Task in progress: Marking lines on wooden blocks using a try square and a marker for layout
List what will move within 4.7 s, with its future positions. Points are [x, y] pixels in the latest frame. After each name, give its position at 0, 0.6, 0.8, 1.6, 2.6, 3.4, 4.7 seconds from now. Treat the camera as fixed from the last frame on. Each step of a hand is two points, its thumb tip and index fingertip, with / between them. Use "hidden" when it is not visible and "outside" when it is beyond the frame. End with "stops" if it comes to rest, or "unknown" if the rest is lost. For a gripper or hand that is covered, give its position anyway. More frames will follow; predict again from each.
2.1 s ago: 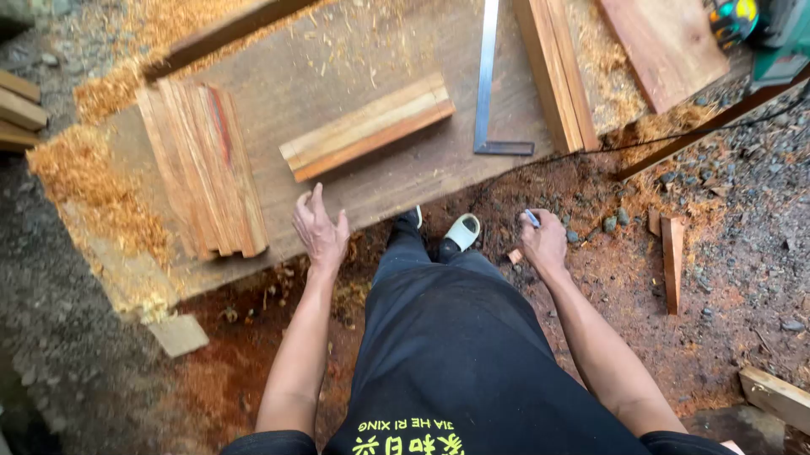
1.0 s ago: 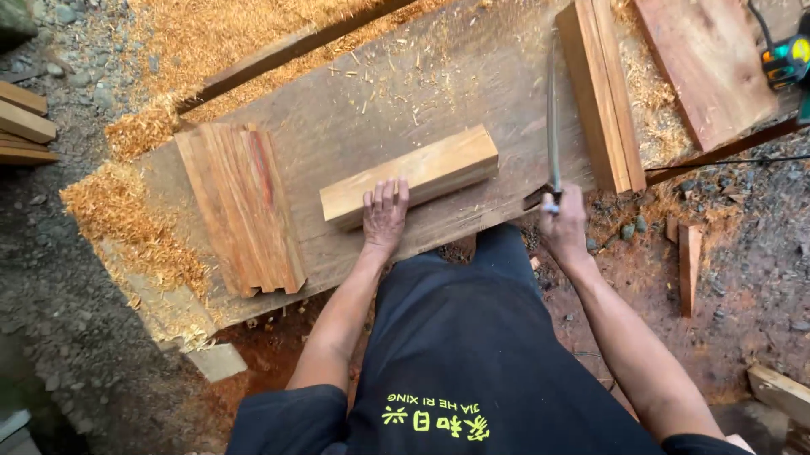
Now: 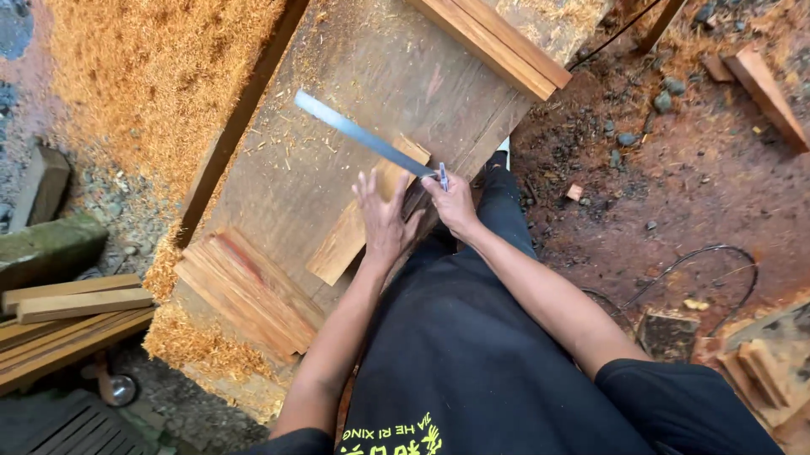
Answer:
blue marker pen: [443, 177] [444, 170] [445, 171] [446, 168] [427, 143] [452, 162] [437, 176]
left hand: [424, 212]/[405, 174] [420, 200]/[416, 163] [419, 199]/[417, 163] [420, 198]/[417, 160] [418, 201]/[415, 161] [420, 202]/[416, 163] [414, 208]/[410, 171]
right hand: [425, 179]/[426, 180] [427, 171]/[426, 173] [425, 171]/[426, 174] [425, 168]/[425, 172] [423, 144]/[412, 138] [446, 163]/[435, 160] [417, 180]/[417, 181]

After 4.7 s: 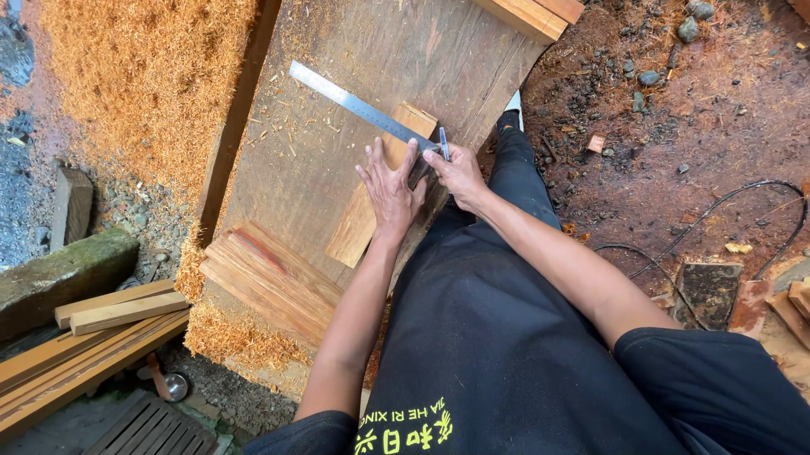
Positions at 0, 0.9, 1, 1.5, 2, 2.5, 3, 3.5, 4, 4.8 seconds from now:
steel try square: [375, 116] [374, 117] [373, 118] [369, 114] [361, 107] [361, 108] [361, 141] [330, 237] [392, 58] [354, 120]
blue marker pen: [444, 144] [445, 146] [457, 140] [435, 129] [406, 134] [445, 148] [425, 146] [363, 205] [428, 75] [435, 141]
wooden block with orange edge: [373, 192] [372, 194] [372, 195] [372, 197] [371, 196] [371, 194] [363, 206] [358, 229] [377, 187] [373, 187]
left hand: [425, 181]/[415, 143] [424, 182]/[414, 146] [425, 183]/[415, 145] [424, 180]/[412, 144] [420, 177]/[413, 141] [419, 179]/[413, 141] [410, 164]/[404, 165] [381, 249]/[386, 246] [389, 209]/[356, 183] [394, 194]/[353, 165]
right hand: [423, 152]/[424, 153] [423, 158]/[431, 151] [450, 150]/[447, 159] [431, 134]/[420, 125] [410, 144]/[396, 140] [446, 154]/[436, 152] [418, 159]/[426, 167] [375, 228]/[362, 207] [415, 102]/[414, 88] [413, 151]/[418, 148]

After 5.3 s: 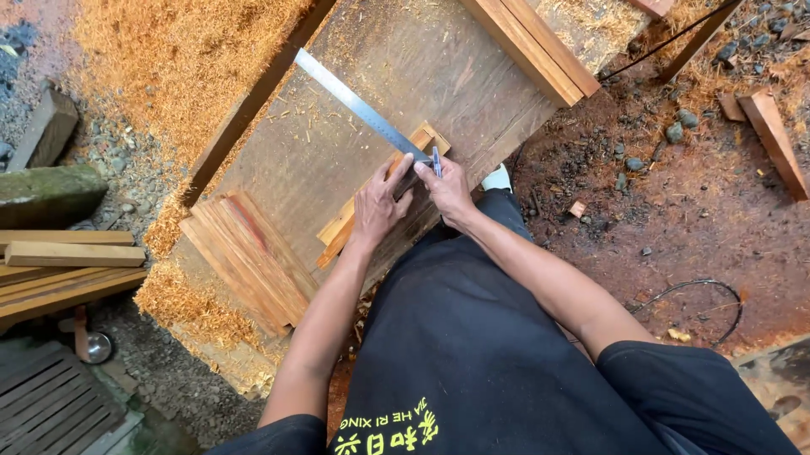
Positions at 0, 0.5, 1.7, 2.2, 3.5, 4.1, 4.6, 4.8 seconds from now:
steel try square: [376, 121] [377, 120] [365, 120] [368, 121] [294, 316] [323, 212] stops
blue marker pen: [437, 162] [436, 161] [426, 160] [445, 174] [379, 178] [344, 207] [357, 197] [358, 193]
wooden block with orange edge: [380, 196] [380, 196] [364, 209] [364, 207] [369, 206] [361, 229] [368, 213] [368, 209]
left hand: [410, 192]/[411, 158] [410, 193]/[411, 159] [402, 188]/[407, 158] [401, 196]/[406, 159] [350, 334]/[351, 337] [369, 229]/[377, 229] stops
right hand: [415, 162]/[415, 163] [415, 159]/[415, 160] [422, 166]/[407, 158] [435, 178]/[423, 175] [382, 181]/[374, 185] [348, 213]/[349, 213] [382, 209]/[359, 199] [382, 206]/[362, 197]

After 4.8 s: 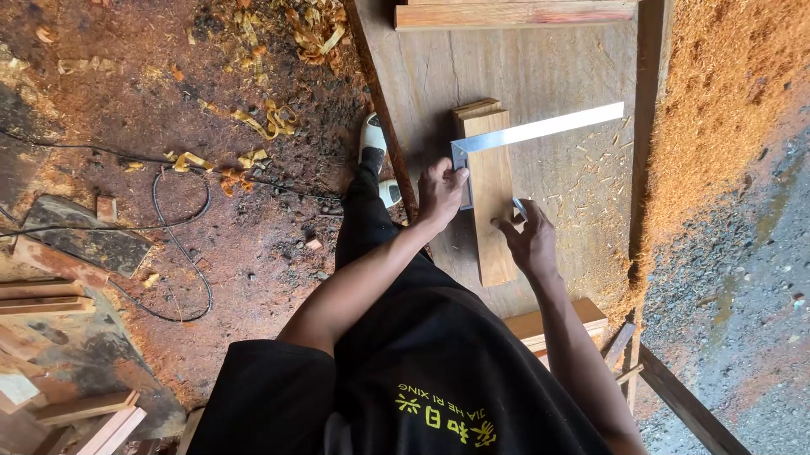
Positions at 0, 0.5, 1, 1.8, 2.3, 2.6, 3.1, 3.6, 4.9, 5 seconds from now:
steel try square: [520, 133] [520, 131] [501, 137] [498, 136] [496, 136] [499, 139] [521, 132] [520, 121] [495, 124] [495, 124]
blue marker pen: [518, 206] [548, 181] [521, 131] [521, 130] [516, 131] [524, 130] [565, 124] [570, 182] [517, 117] [517, 116]
left hand: [464, 170]/[464, 179] [465, 171]/[464, 181] [465, 170]/[466, 177] [463, 168]/[464, 175] [465, 167]/[464, 175] [464, 170]/[461, 178] [463, 169]/[462, 178] [461, 160]/[461, 167] stops
right hand: [490, 221]/[510, 205] [558, 173]/[530, 182] [507, 126]/[503, 128] [504, 124]/[503, 129] [499, 127]/[502, 129] [505, 126]/[507, 128] [543, 118]/[548, 126] [569, 175]/[549, 177] [498, 111]/[497, 116] [496, 112]/[496, 115]

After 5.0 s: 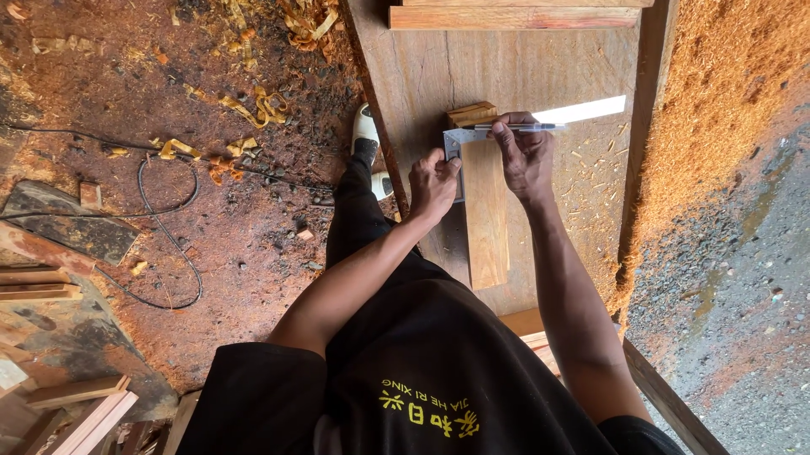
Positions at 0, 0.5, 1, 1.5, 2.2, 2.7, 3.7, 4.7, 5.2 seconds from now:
steel try square: [492, 130] [514, 126] [443, 71] [486, 133] [545, 153] [546, 151] [547, 150] [567, 146] [545, 152]
blue marker pen: [515, 126] [561, 117] [490, 213] [494, 224] [509, 234] [508, 233] [565, 222] [552, 163] [577, 204]
wooden block with orange edge: [485, 205] [485, 205] [485, 202] [492, 201] [498, 214] [499, 213] [500, 227] stops
left hand: [457, 161]/[458, 168] [458, 163]/[456, 170] [399, 147]/[402, 155] [428, 191]/[428, 198] [488, 195]/[482, 206] stops
right hand: [494, 122]/[494, 125] [535, 108]/[539, 119] [463, 231]/[507, 204] [475, 229]/[501, 221] [500, 229]/[502, 212] [501, 229]/[502, 212] [564, 219]/[544, 208] [526, 157]/[525, 161] [564, 188]/[552, 194]

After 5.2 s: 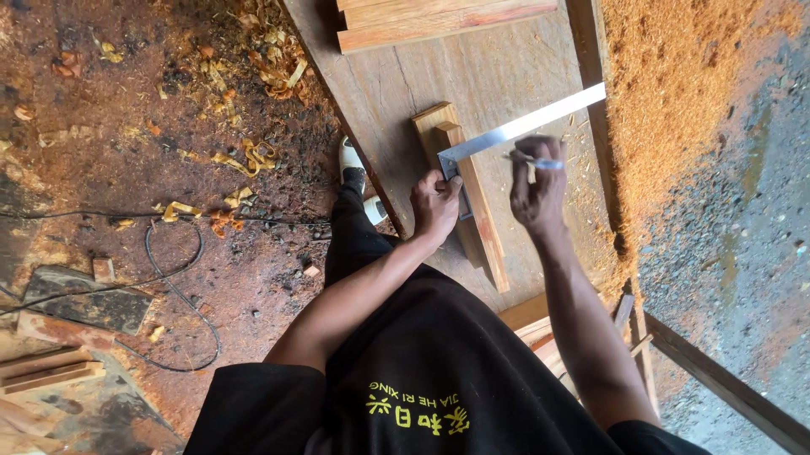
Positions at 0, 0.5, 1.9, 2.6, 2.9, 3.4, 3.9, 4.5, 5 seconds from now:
steel try square: [506, 130] [463, 76] [504, 112] [504, 112] [504, 112] [504, 112] [505, 116] [517, 206] [517, 301]
blue marker pen: [537, 162] [509, 231] [543, 315] [521, 344] [520, 356] [524, 373] [494, 354] [489, 273] [478, 361]
wooden block with orange edge: [478, 209] [482, 198] [529, 310] [521, 292] [551, 324] [531, 326] [522, 329] stops
bundle of reddish wooden boards: [530, 325] [530, 325] [530, 325] [562, 327] [555, 337] [559, 352] [540, 361] stops
left hand: [459, 181]/[456, 191] [411, 140]/[407, 147] [516, 327]/[579, 283] [508, 336]/[502, 302] [550, 376]/[554, 326] [530, 359]/[537, 327] [460, 203]/[492, 178] [479, 249]/[492, 255] [451, 216]/[499, 209]
right hand: [520, 149]/[512, 158] [493, 236]/[506, 224] [521, 343]/[547, 326] [520, 336]/[525, 352] [516, 345]/[518, 359] [523, 369]/[529, 368] [508, 353]/[500, 350] [505, 256]/[485, 255] [478, 328]/[482, 333]

